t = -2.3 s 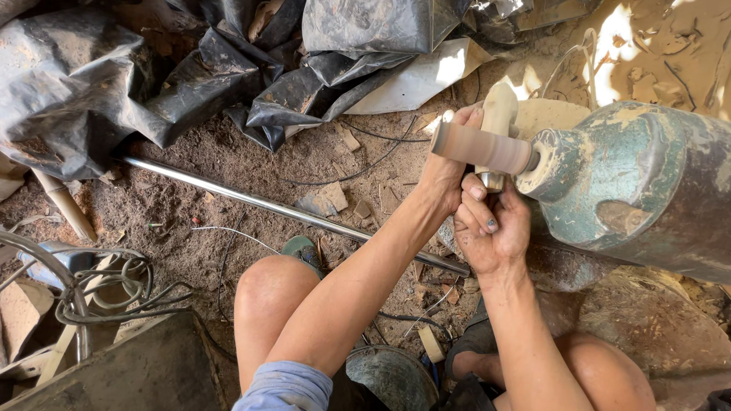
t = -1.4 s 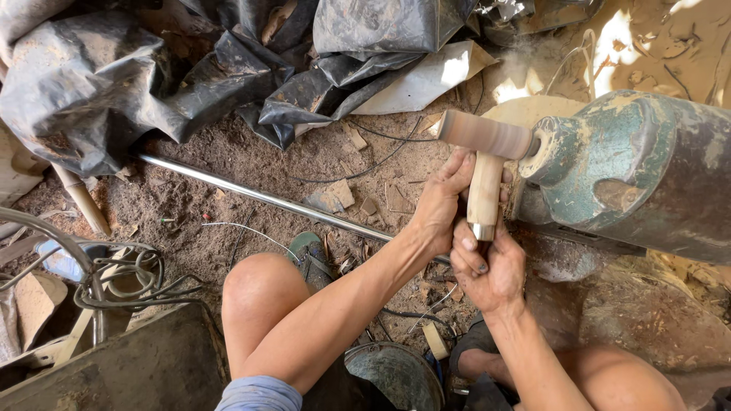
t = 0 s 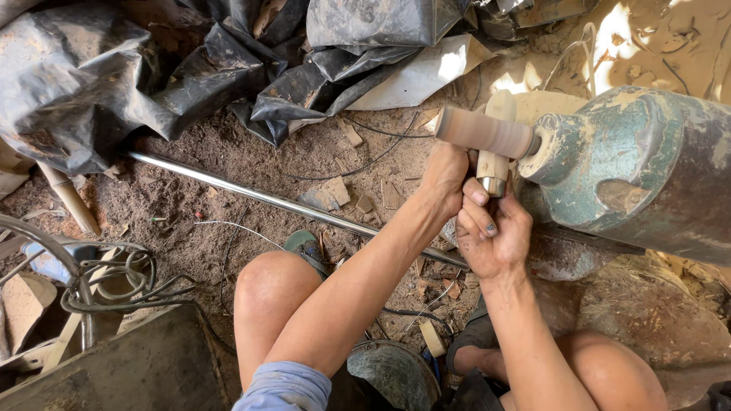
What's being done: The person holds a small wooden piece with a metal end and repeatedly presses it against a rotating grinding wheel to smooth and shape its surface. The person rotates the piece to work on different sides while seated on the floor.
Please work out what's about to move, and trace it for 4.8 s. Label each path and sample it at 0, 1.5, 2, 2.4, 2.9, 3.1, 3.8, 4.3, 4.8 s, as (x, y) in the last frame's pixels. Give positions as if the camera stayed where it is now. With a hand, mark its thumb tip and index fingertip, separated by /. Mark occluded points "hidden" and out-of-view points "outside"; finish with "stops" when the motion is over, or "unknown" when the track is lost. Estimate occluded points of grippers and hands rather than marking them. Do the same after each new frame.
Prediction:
curved wooden handle with metal ferrule: (495, 158) (491, 160) (486, 195) (483, 209) (483, 221) (484, 212) (492, 115) (493, 109) (474, 192)
left hand: (468, 127)/(485, 132) (470, 120)/(482, 114) (473, 159)/(488, 148) (464, 188)/(481, 171) (459, 200)/(484, 178) (466, 188)/(486, 169) (468, 105)/(483, 97) (475, 84)/(492, 76) (457, 162)/(476, 150)
right hand: (500, 183)/(486, 168) (494, 183)/(486, 176) (493, 225)/(464, 206) (500, 244)/(459, 235) (497, 259)/(456, 248) (504, 245)/(461, 237) (500, 167)/(482, 158) (502, 150)/(491, 151) (498, 215)/(457, 209)

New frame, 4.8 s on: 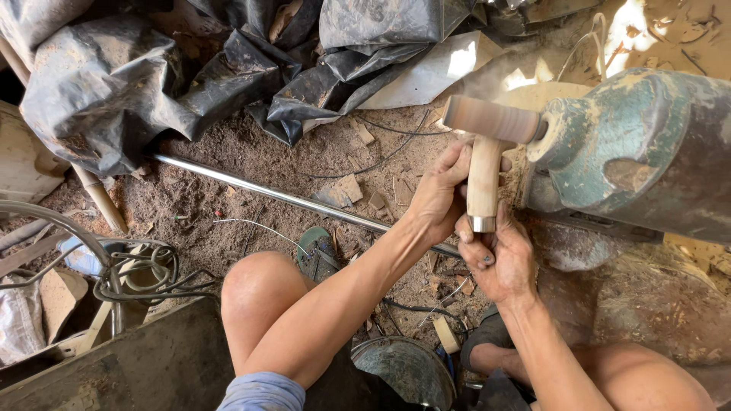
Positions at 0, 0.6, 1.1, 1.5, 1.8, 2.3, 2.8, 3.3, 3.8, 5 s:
curved wooden handle with metal ferrule: (484, 180) (483, 196) (500, 158) (506, 103) (506, 103) (502, 103) (493, 164) (491, 189) (496, 210) (502, 100)
left hand: (467, 150)/(486, 139) (470, 174)/(472, 154) (488, 126)/(500, 129) (485, 85)/(497, 95) (486, 78)/(501, 88) (485, 82)/(495, 88) (481, 131)/(494, 131) (475, 158)/(490, 144) (479, 186)/(499, 167) (483, 76)/(501, 90)
right hand: (508, 202)/(467, 197) (508, 227)/(463, 220) (508, 190)/(493, 166) (513, 158)/(503, 143) (516, 147)/(499, 137) (510, 152)/(495, 140) (504, 189)/(480, 177) (513, 221)/(470, 203) (516, 249)/(471, 231) (517, 150)/(498, 139)

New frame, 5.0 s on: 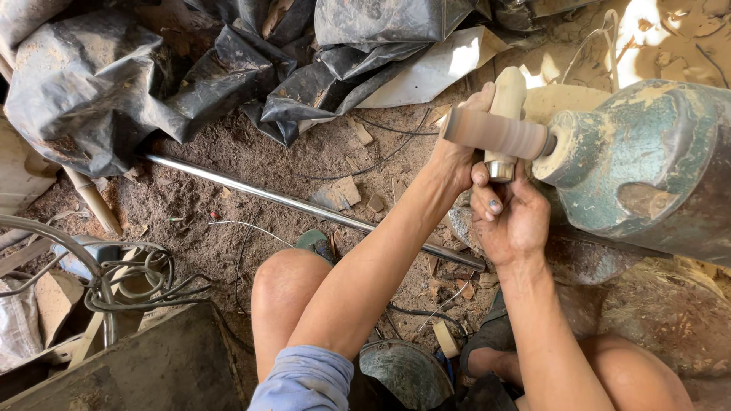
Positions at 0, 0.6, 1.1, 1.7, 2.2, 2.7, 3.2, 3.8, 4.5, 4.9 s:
curved wooden handle with metal ferrule: (507, 111) (496, 167) (488, 211) (474, 214) (490, 169) (494, 111) (497, 117) (487, 197) (498, 162) (498, 115)
left hand: (487, 84)/(506, 98) (487, 138)/(500, 138) (473, 170)/(496, 165) (451, 164)/(464, 173) (465, 127)/(487, 129) (461, 94)/(485, 106) (470, 99)/(494, 108) (461, 154)/(487, 153) (454, 111)/(484, 120) (459, 85)/(485, 99)
right hand: (523, 165)/(503, 153) (508, 203)/(484, 187) (512, 245)/(471, 246) (494, 255)/(455, 246) (506, 200)/(474, 180) (508, 168)/(489, 149) (515, 167)/(489, 159) (497, 236)/(470, 220) (502, 199)/(481, 173) (504, 176)/(487, 154)

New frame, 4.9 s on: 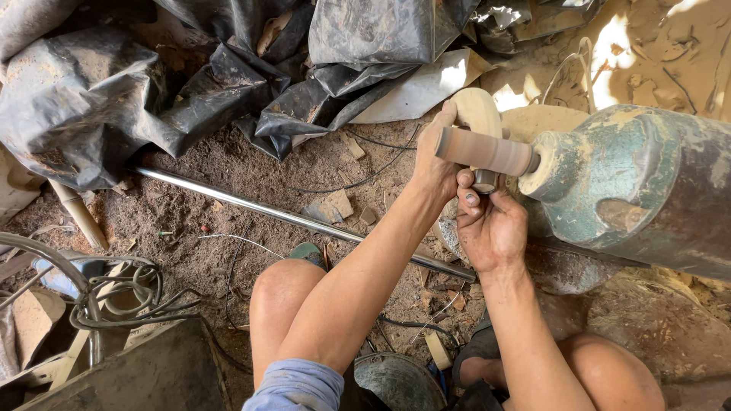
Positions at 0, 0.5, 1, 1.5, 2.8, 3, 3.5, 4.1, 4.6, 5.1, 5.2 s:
curved wooden handle with metal ferrule: (485, 127) (482, 127) (485, 122) (483, 124) (480, 215) (487, 200) (490, 128) (489, 121) (488, 190) (481, 215) (482, 217)
left hand: (448, 98)/(473, 111) (443, 100)/(466, 107) (448, 94)/(480, 106) (447, 97)/(481, 106) (437, 174)/(478, 179) (444, 159)/(475, 164) (449, 99)/(465, 105) (447, 96)/(481, 101) (450, 146)/(480, 150) (444, 166)/(487, 176) (443, 172)/(483, 179)
right hand: (493, 185)/(476, 164) (493, 178)/(476, 161) (494, 176)/(479, 156) (492, 177)/(481, 171) (497, 260)/(460, 234) (508, 239)/(468, 213) (496, 189)/(487, 166) (499, 181)/(488, 157) (506, 220)/(470, 197) (495, 257)/(458, 230) (495, 263)/(458, 234)

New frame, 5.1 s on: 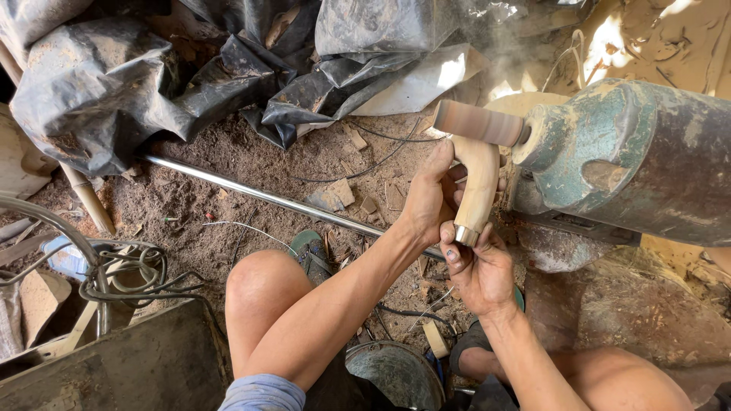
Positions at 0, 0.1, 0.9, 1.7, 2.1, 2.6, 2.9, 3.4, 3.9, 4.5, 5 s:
curved wooden handle with metal ferrule: (480, 186) (480, 187) (483, 188) (482, 157) (489, 104) (488, 105) (483, 151) (476, 183) (473, 196) (475, 192) (481, 155)
left hand: (445, 139)/(486, 149) (445, 144)/(482, 153) (455, 141)/(483, 142) (460, 119)/(470, 118) (455, 80)/(470, 82) (453, 79)/(468, 81) (445, 102)/(460, 107) (452, 138)/(473, 143) (458, 154)/(479, 160) (463, 148)/(479, 147) (456, 105)/(473, 113)
right hand: (492, 224)/(458, 201) (492, 230)/(457, 205) (491, 227)/(459, 203) (498, 185)/(467, 187) (503, 150)/(481, 140) (505, 150)/(483, 139) (507, 171)/(473, 158) (492, 215)/(462, 202) (476, 239)/(452, 222) (476, 228)/(450, 226) (503, 173)/(473, 171)

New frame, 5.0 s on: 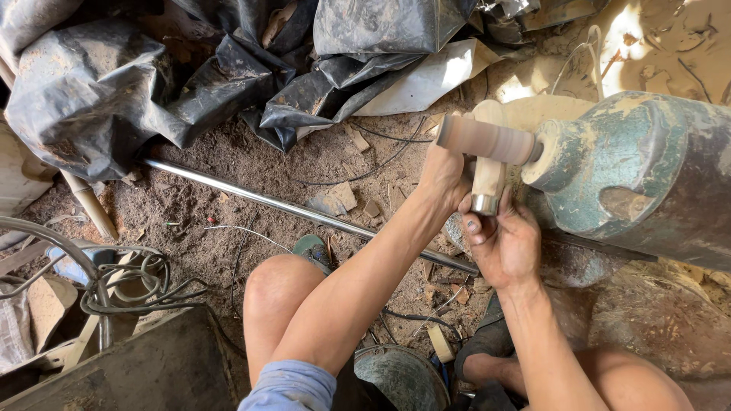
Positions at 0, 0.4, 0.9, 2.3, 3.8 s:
curved wooden handle with metal ferrule: (489, 169) (497, 120) (499, 117) (485, 208) (479, 209)
left hand: (462, 114)/(480, 123) (468, 93)/(485, 101) (467, 84)/(483, 94) (465, 158)/(481, 155) (472, 165)/(487, 157)
right hand: (512, 190)/(480, 186) (509, 172)/(495, 155) (513, 163)/(495, 151) (495, 246)/(468, 241) (466, 252)/(449, 253)

